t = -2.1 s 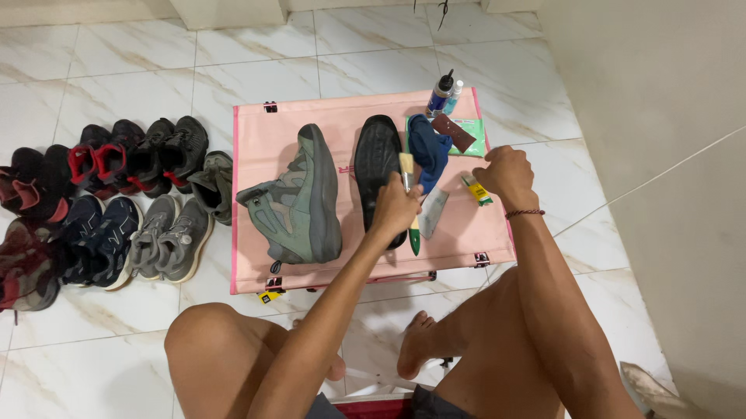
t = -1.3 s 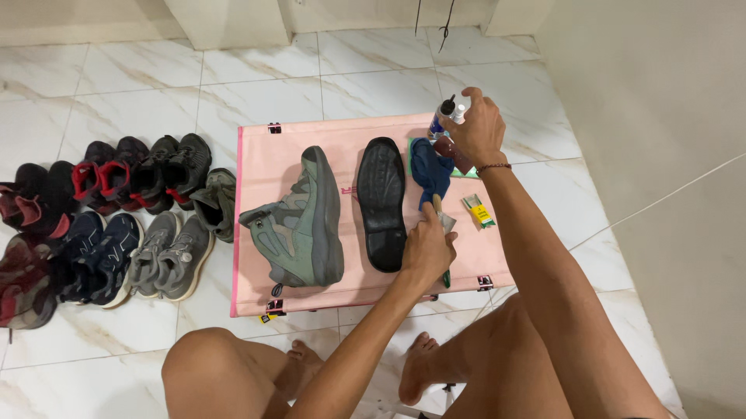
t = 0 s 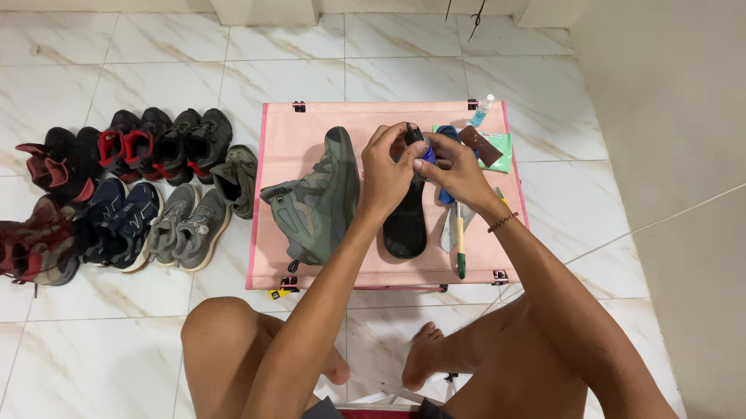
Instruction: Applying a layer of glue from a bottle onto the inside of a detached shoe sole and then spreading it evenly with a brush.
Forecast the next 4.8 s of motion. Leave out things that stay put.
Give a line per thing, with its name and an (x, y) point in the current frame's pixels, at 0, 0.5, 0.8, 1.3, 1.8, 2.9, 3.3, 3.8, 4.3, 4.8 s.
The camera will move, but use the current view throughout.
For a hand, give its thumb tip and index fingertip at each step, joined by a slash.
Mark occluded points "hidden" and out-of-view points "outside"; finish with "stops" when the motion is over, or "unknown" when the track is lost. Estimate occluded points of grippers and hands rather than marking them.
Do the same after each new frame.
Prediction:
glue bottle with blue label and black nozzle: (424, 150) (436, 156) (433, 156) (444, 139) (438, 130) (419, 129) (408, 130) (416, 129) (422, 129) (415, 130)
left hand: (422, 141)/(415, 125) (432, 140)/(426, 129) (431, 138)/(427, 131) (417, 162)/(386, 141) (428, 228)/(392, 188) (432, 226)/(396, 199) stops
right hand: (413, 164)/(415, 134) (447, 141)/(431, 139) (439, 144)/(428, 148) (439, 131)/(446, 133) (426, 119)/(436, 130) (403, 125)/(420, 132) (389, 129)/(408, 133) (400, 128)/(419, 131) (405, 126)/(421, 132) (399, 125)/(408, 133)

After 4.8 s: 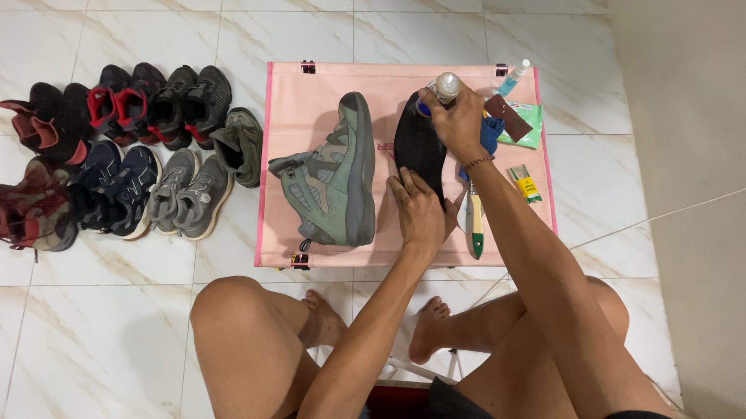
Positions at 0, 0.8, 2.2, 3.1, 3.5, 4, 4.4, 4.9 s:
glue bottle with blue label and black nozzle: (438, 95) (478, 97) (475, 105) (470, 114) stops
left hand: (450, 201)/(408, 171) (430, 122)/(436, 129) (440, 124)/(439, 118) (431, 132)/(429, 134) (427, 139)/(425, 143) (420, 136)/(419, 140) (421, 135)/(421, 138) (422, 146)/(414, 149)
right hand: (421, 89)/(430, 98) (484, 70)/(486, 102) (485, 75)/(480, 106) (474, 86)/(469, 115) (472, 88)/(468, 116) (474, 86)/(467, 113) (475, 89)/(466, 117) (466, 92)/(466, 121)

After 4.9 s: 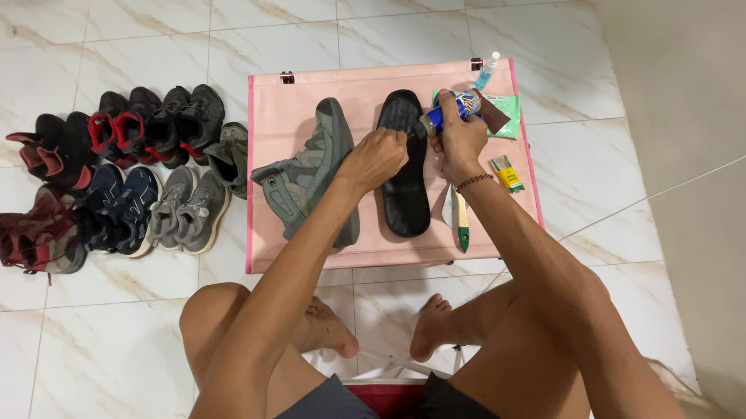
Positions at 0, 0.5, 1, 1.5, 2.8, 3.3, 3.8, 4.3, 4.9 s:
glue bottle with blue label and black nozzle: (446, 113) (452, 111) (454, 109) (452, 112) (412, 151) (427, 153) (434, 162) (438, 153) (434, 156)
left hand: (401, 146)/(394, 150) (401, 140)/(397, 145) (398, 127)/(404, 135) (399, 138)/(399, 148) (410, 97)/(418, 98) (405, 95)/(415, 100) (404, 115)/(416, 108) (411, 113)/(418, 113) (394, 121)/(409, 114)
right hand: (437, 90)/(441, 119) (445, 86)/(448, 113) (451, 83)/(452, 110) (443, 86)/(448, 112) (416, 112)/(403, 120) (418, 116)/(419, 131) (413, 114)/(408, 146) (414, 121)/(417, 136) (408, 128)/(412, 148)

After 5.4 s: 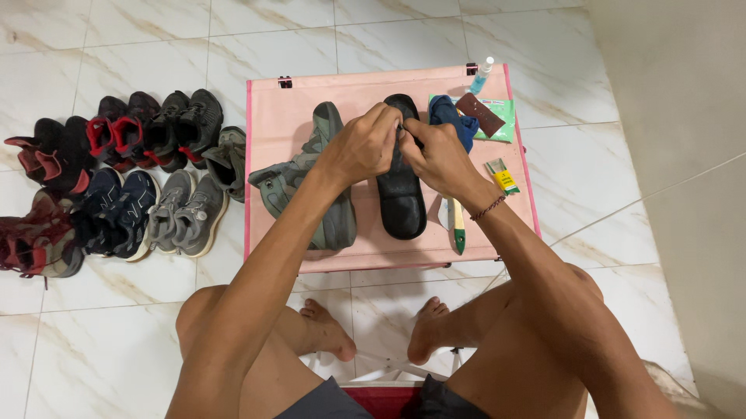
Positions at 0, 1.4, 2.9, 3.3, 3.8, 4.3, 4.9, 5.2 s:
left hand: (394, 124)/(402, 123) (403, 117)/(411, 114) (396, 120)/(398, 126) (402, 124)/(411, 120) (404, 126)/(411, 116) (420, 100)/(422, 80) (387, 128)/(380, 144) (390, 125)/(387, 139)
right hand: (403, 133)/(409, 149) (406, 130)/(415, 133) (408, 132)/(414, 138) (407, 143)/(416, 143) (410, 139)/(425, 124) (422, 123)/(423, 128) (399, 157)/(403, 137) (401, 157)/(401, 133)

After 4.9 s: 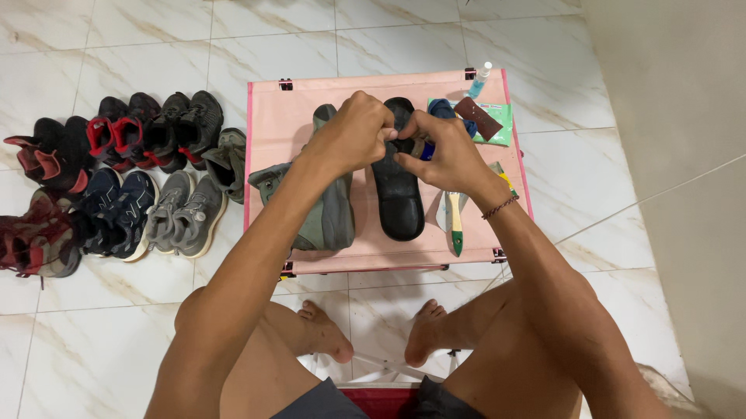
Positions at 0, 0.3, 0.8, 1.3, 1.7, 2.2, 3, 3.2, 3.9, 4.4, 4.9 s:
glue bottle with blue label and black nozzle: (430, 150) (430, 150) (428, 145) (426, 146) (425, 146) (436, 171) (433, 155) (436, 155) (436, 152) stops
left hand: (387, 129)/(380, 146) (390, 128)/(387, 141) (393, 115)/(387, 128) (383, 106)/(381, 121) (379, 109)/(382, 123) (332, 94)/(339, 103) (395, 127)/(406, 125) (409, 139)/(417, 138) (385, 147)/(392, 156) (390, 139)/(394, 141) (381, 142)/(385, 146)
right hand: (399, 159)/(403, 139) (401, 158)/(401, 135) (397, 153)/(405, 125) (398, 149)/(402, 127) (399, 153)/(402, 131) (410, 176)/(410, 160) (406, 164)/(406, 137) (407, 167)/(407, 139) (404, 169)/(401, 147) (401, 166)/(400, 142) (394, 163)/(393, 139)

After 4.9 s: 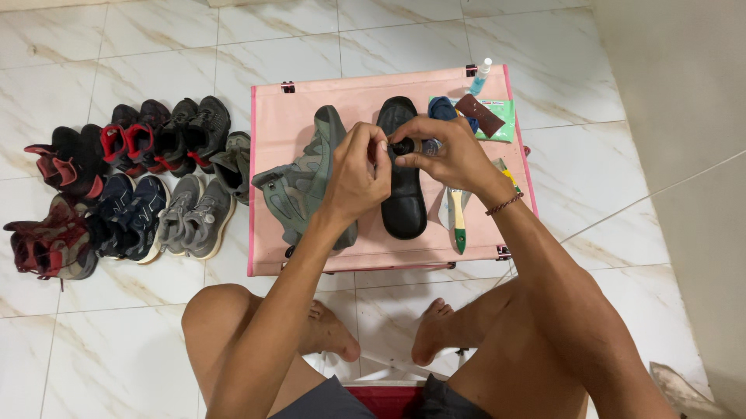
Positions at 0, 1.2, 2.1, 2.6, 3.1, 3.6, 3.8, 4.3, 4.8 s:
glue bottle with blue label and black nozzle: (430, 147) (430, 144) (432, 168) (419, 125) (430, 94) (398, 89) (397, 92) (415, 92) (399, 94)
left hand: (380, 141)/(383, 146) (365, 151)/(371, 159) (404, 263)/(415, 251) (408, 249)/(421, 231) (414, 248)/(422, 235) (415, 251)/(421, 241) (417, 251)/(419, 243) (406, 248)/(419, 237) (408, 246)/(420, 234)
right hand: (394, 162)/(392, 138) (400, 154)/(400, 141) (409, 156)/(411, 141) (398, 130)/(412, 122) (422, 81)/(429, 88) (381, 88)/(403, 90) (376, 91)/(400, 89) (401, 89)/(416, 91) (385, 91)/(400, 95)

